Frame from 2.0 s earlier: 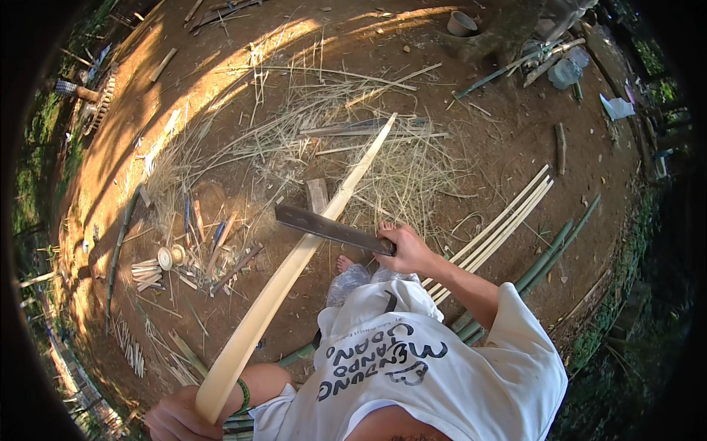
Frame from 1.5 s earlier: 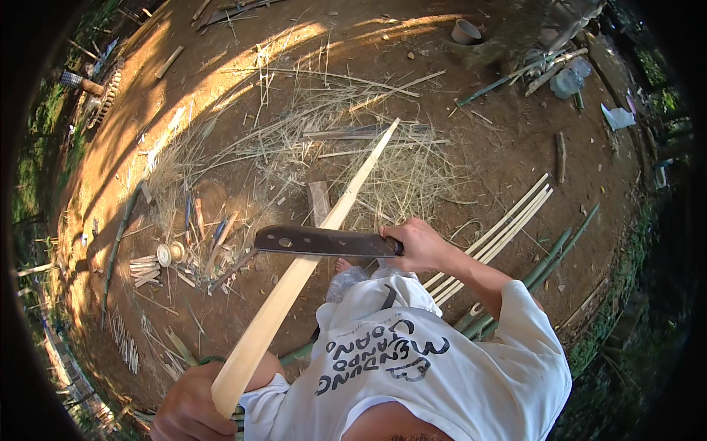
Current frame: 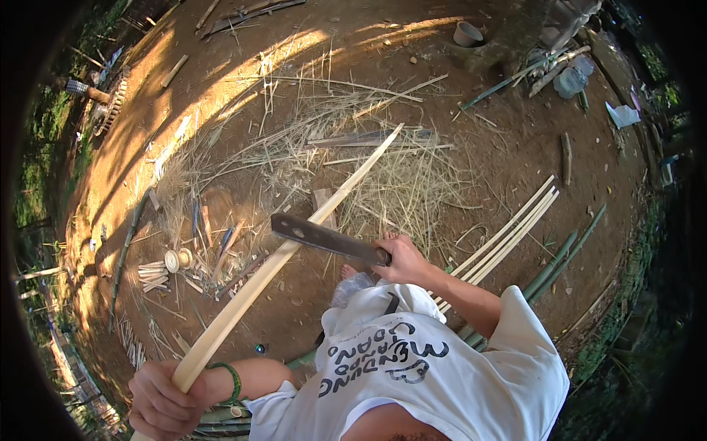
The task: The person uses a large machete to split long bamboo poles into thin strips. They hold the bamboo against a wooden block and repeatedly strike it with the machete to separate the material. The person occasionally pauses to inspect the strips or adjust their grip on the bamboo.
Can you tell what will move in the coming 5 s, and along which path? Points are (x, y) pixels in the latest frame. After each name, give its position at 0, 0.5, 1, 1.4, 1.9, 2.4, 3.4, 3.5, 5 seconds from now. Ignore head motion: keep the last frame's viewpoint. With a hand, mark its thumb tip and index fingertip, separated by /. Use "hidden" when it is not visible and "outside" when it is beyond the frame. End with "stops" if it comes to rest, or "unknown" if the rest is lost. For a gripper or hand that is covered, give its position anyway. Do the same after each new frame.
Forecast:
large steel machete: (335, 241) (320, 256) (335, 218) (349, 193) (376, 153) (360, 162) (323, 167) (328, 160) (331, 219)
long split bamboo strip: (284, 254) (287, 253) (288, 228) (303, 204) (349, 172) (328, 207) (312, 185) (314, 187) (336, 179)
left hand: outside/(171, 432) outside/(177, 434) outside/(155, 412) outside/(147, 423) outside/(148, 434) outside/(186, 431) (298, 262)/(305, 256) (304, 262)/(309, 258) (327, 315)/(313, 293)
right hand: (377, 261)/(381, 253) (373, 279)/(374, 269) (379, 246)/(386, 241) (390, 218)/(394, 215) (373, 170)/(376, 185) (343, 186)/(346, 192) (301, 221)/(308, 216) (306, 219)/(313, 214) (384, 218)/(382, 204)

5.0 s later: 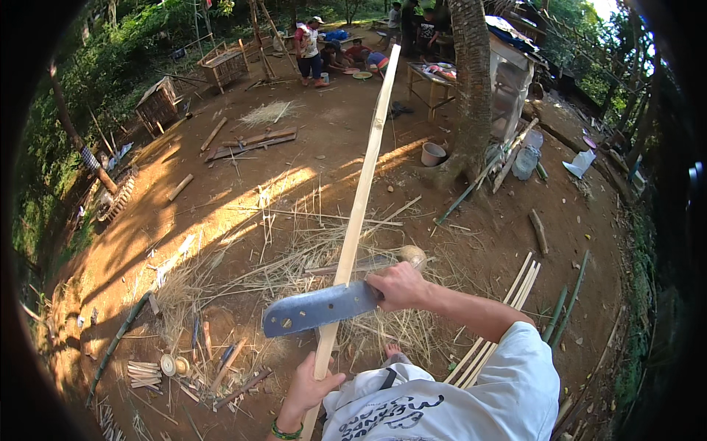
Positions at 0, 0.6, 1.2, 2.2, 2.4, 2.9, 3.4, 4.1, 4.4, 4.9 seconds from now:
large steel machete: (342, 301) (390, 176) (404, 163) (338, 320) (345, 308) (412, 159) (334, 323) (386, 166) (420, 126) (344, 306)
long split bamboo strip: (345, 270) (345, 247) (363, 236) (355, 277) (347, 271) (353, 259) (337, 280) (346, 252) (366, 267) (340, 277)
left hand: (344, 376)/(331, 360) (340, 398)/(326, 388) (333, 404)/(328, 405) (347, 344)/(348, 334) (340, 346)/(343, 335) (313, 415)/(315, 407) (334, 353)/(324, 328) (314, 421)/(304, 400) (325, 413)/(318, 390) (340, 345)/(327, 325)
right hand: (381, 297)/(379, 286) (420, 194)/(427, 188) (430, 186)/(437, 181) (376, 329)/(378, 318) (383, 313)/(386, 301) (436, 184)/(443, 180) (373, 318)/(373, 307) (417, 186)/(421, 176) (436, 162)/(442, 161) (384, 320)/(383, 308)

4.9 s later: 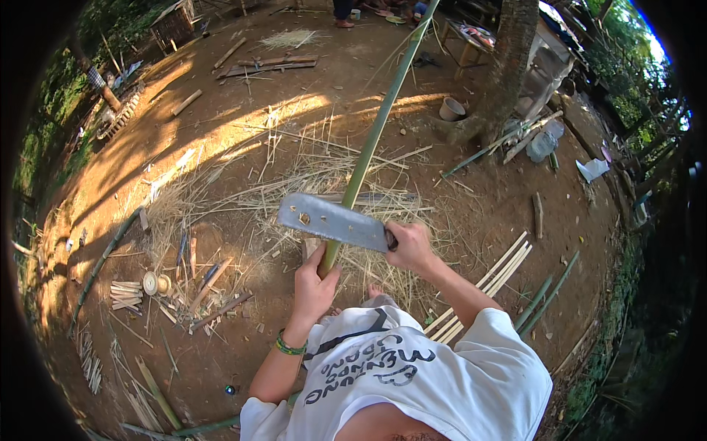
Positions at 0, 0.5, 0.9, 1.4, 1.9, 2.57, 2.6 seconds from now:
large steel machete: (349, 226) (328, 264) (327, 237) (323, 256) (384, 147) (364, 154) (366, 154)
long split bamboo strip: (351, 193) (340, 211) (333, 210) (338, 207) (343, 201) (338, 221) (338, 221)
left hand: (339, 268)/(328, 244) (342, 276)/(336, 257) (339, 275)/(335, 262) (338, 278)/(334, 268) (331, 296)/(335, 264) (347, 267)/(333, 238) (346, 266)/(331, 237)
right hand: (388, 248)/(389, 236) (366, 271)/(367, 258) (368, 255)/(370, 245) (364, 257)/(366, 246) (393, 187)/(399, 185) (346, 191)/(350, 192) (344, 191)/(347, 190)

